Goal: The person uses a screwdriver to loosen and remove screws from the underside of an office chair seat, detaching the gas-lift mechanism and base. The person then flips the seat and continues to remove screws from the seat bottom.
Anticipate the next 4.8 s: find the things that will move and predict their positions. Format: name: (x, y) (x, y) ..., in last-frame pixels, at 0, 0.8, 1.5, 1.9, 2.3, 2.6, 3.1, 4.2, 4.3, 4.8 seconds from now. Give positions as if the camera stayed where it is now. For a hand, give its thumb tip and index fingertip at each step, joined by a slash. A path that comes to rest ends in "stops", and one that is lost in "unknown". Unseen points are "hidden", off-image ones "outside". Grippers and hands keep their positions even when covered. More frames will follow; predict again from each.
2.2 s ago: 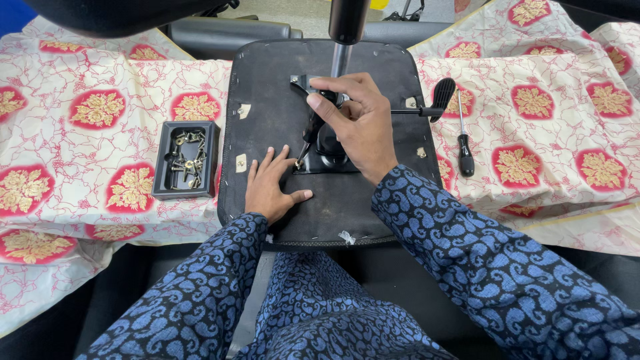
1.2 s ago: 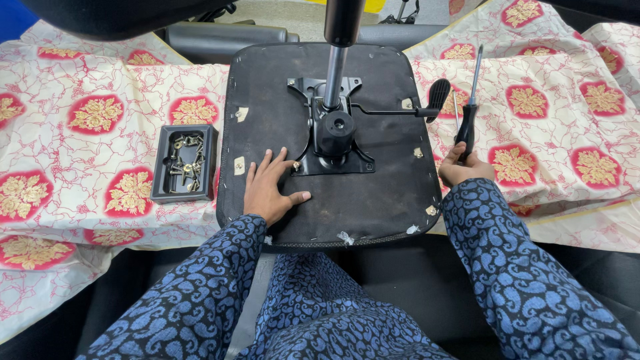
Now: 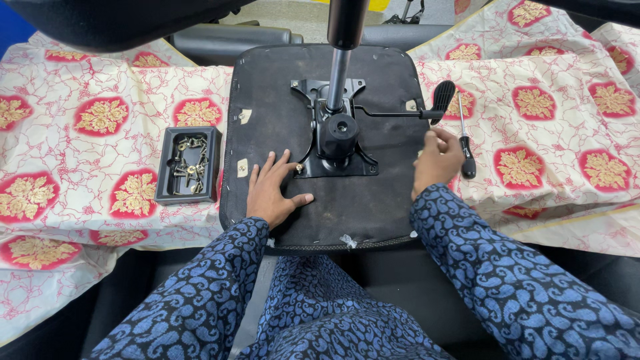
large black-handled screwdriver: (446, 149) (441, 168) (441, 168) (441, 168) (441, 168) (441, 168) (441, 168) (442, 161) (441, 160) (464, 147)
left hand: (313, 200)/(299, 168) (306, 172)/(296, 162) (311, 169)/(293, 173) (305, 169)/(289, 175) (288, 143)/(278, 156) (231, 141)/(229, 154) (201, 146)/(173, 146) (296, 181)/(265, 143) stops
right hand: (430, 134)/(432, 132) (351, 179)/(354, 178) (351, 182)/(352, 178) (350, 181)/(352, 177) (350, 180)/(352, 175) (350, 179)/(352, 174) (351, 178)/(353, 173) (439, 165)/(447, 163) (440, 165)/(447, 161) (490, 147)/(494, 151)

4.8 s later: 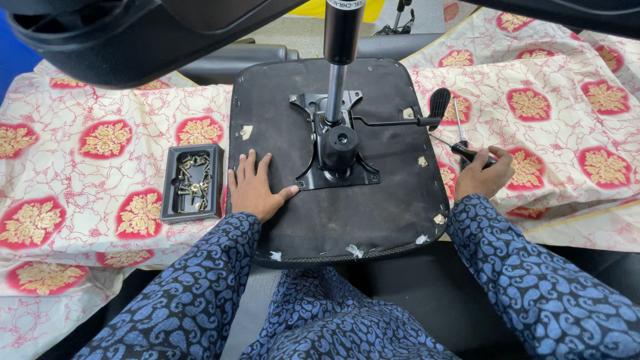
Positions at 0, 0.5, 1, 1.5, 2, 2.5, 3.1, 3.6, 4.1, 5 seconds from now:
large black-handled screwdriver: (460, 150) (466, 155) (351, 111) (276, 121) (292, 88) (311, 58) (313, 51) (310, 50) (307, 48) (298, 51)
left hand: (297, 190)/(266, 155) (296, 188)/(266, 153) (326, 145)/(315, 149) (267, 144)/(266, 162) (277, 112)/(276, 125) (302, 110)/(292, 92) (306, 146)/(287, 104) (306, 148)/(290, 99) stops
right hand: (486, 149)/(490, 152) (546, 123)/(534, 122) (388, 58)/(386, 61) (342, 71)/(340, 73) (345, 54)/(341, 67) (317, 38)/(327, 22) (314, 36)/(324, 7) (308, 30)/(316, 32) (308, 26)/(319, 4) (309, 18)/(301, 20)

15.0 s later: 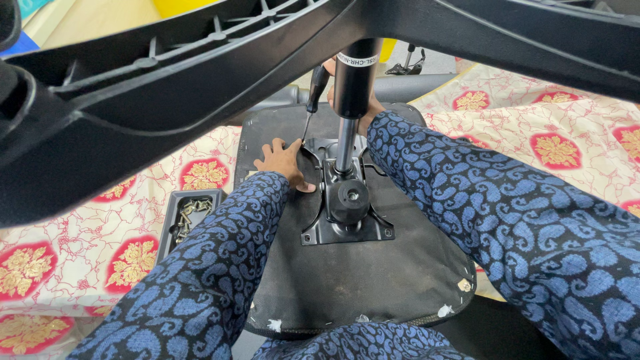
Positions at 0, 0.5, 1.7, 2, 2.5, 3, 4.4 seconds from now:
right hand: (323, 66)/(322, 54) (328, 73)/(326, 67) (312, 60)/(325, 51) (327, 59)/(329, 55) (335, 58)/(332, 54) (331, 60)/(331, 59) (322, 54)/(324, 61)

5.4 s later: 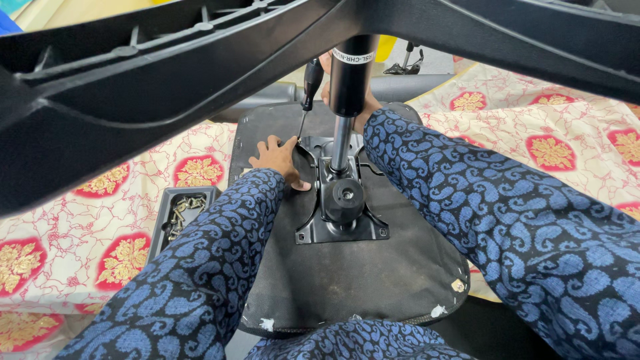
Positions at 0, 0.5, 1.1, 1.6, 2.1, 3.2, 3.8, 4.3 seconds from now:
right hand: (328, 61)/(328, 79) (334, 62)/(325, 57) (326, 60)/(322, 63) (334, 60)/(324, 59) (330, 63)/(327, 64) (331, 55)/(328, 51) (337, 55)/(331, 60) (335, 51)/(331, 53)

